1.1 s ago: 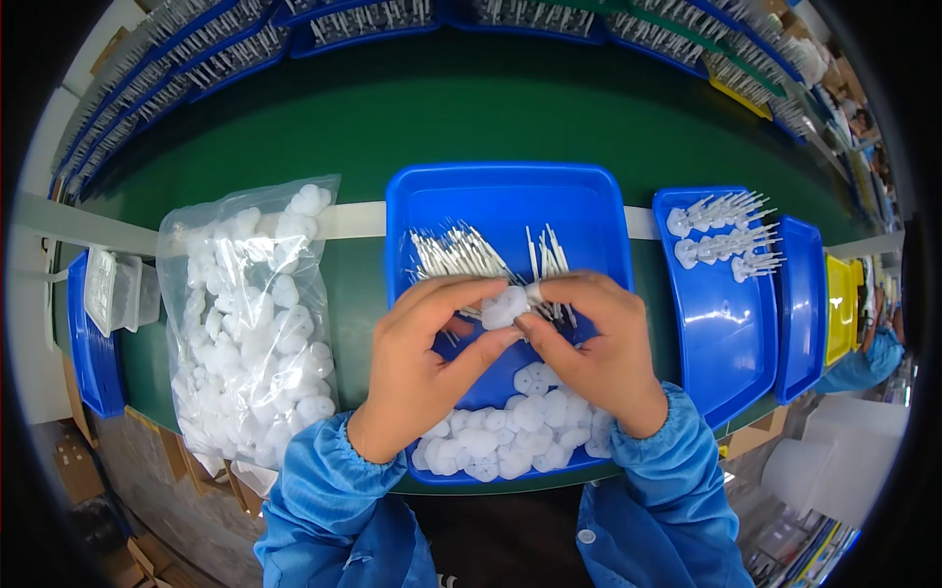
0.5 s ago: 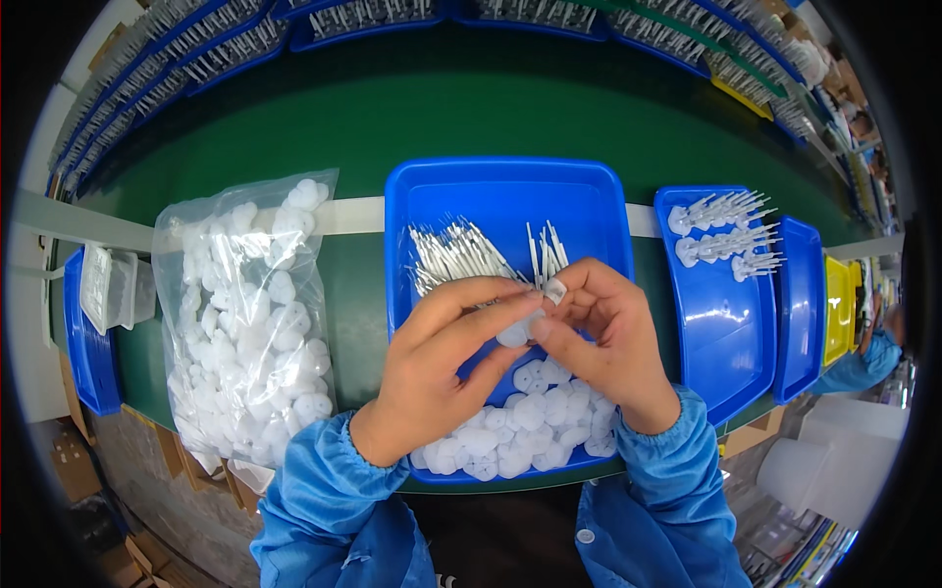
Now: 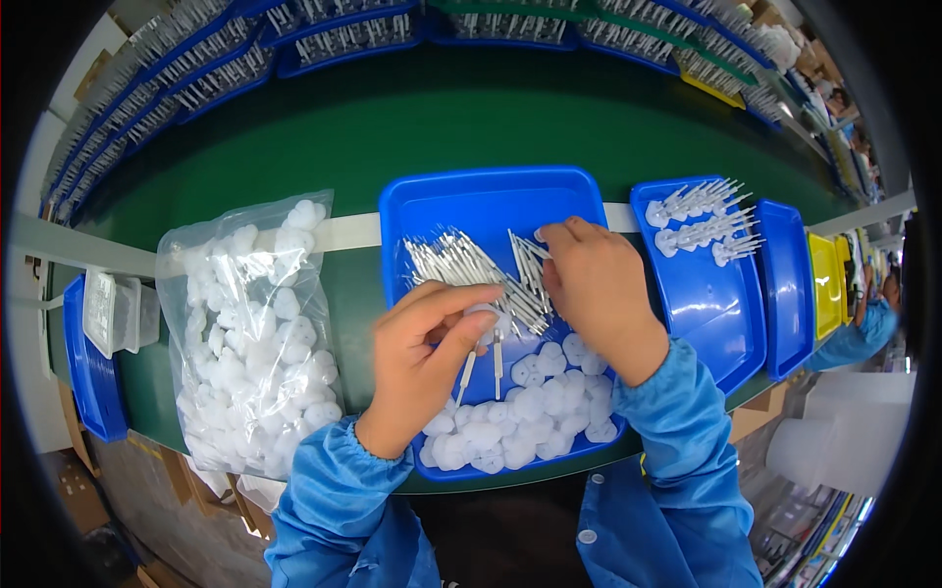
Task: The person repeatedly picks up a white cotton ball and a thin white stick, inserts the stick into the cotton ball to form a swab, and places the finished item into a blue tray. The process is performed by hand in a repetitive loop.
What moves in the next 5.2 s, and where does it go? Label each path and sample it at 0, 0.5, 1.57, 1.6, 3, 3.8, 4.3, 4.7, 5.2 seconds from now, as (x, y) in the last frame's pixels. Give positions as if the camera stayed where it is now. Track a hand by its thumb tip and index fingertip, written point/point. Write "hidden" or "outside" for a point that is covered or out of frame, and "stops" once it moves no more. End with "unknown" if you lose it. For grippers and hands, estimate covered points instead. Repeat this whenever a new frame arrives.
white heart-shaped piece with sticks: (484, 319) (481, 303) (483, 289) (484, 290) (502, 305) (515, 321) (519, 327) (478, 356) (486, 371)
thin white stick: (533, 245) (553, 290) (517, 311) (517, 312) (529, 312) hidden hidden hidden hidden
left hand: (487, 319)/(496, 286) (475, 325)/(499, 261) (465, 317)/(489, 277) (465, 317)/(491, 276) (508, 348)/(496, 284) (503, 357)/(516, 299) (505, 364)/(527, 300) (425, 374)/(457, 295) (457, 376)/(474, 356)
right hand: (554, 262)/(556, 247) (573, 274)/(592, 261) (524, 328)/(527, 305) (524, 328)/(527, 305) (517, 324)/(528, 306) (524, 346)/(525, 299) (535, 338)/(532, 306) (516, 369)/(505, 357) (512, 376)/(502, 358)

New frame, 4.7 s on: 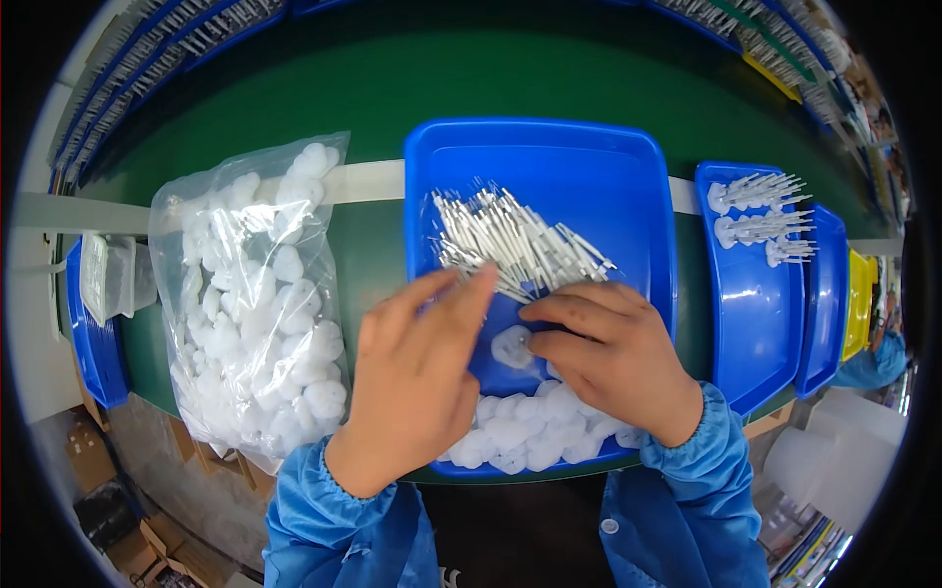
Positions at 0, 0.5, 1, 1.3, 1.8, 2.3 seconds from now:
white heart-shaped piece with sticks: (514, 347) (521, 365) (767, 286) (759, 277) (769, 250) (769, 250)
left hand: (446, 359)/(495, 271) (484, 361)/(506, 341) (475, 356)/(494, 342) (472, 350)/(487, 336) (471, 352)/(484, 339) (453, 380)/(469, 353)
right hand: (551, 358)/(541, 345) (545, 365)/(537, 345) (753, 299)/(763, 296) (748, 297)/(759, 288) (735, 284)/(741, 268) (721, 260)/(718, 237)

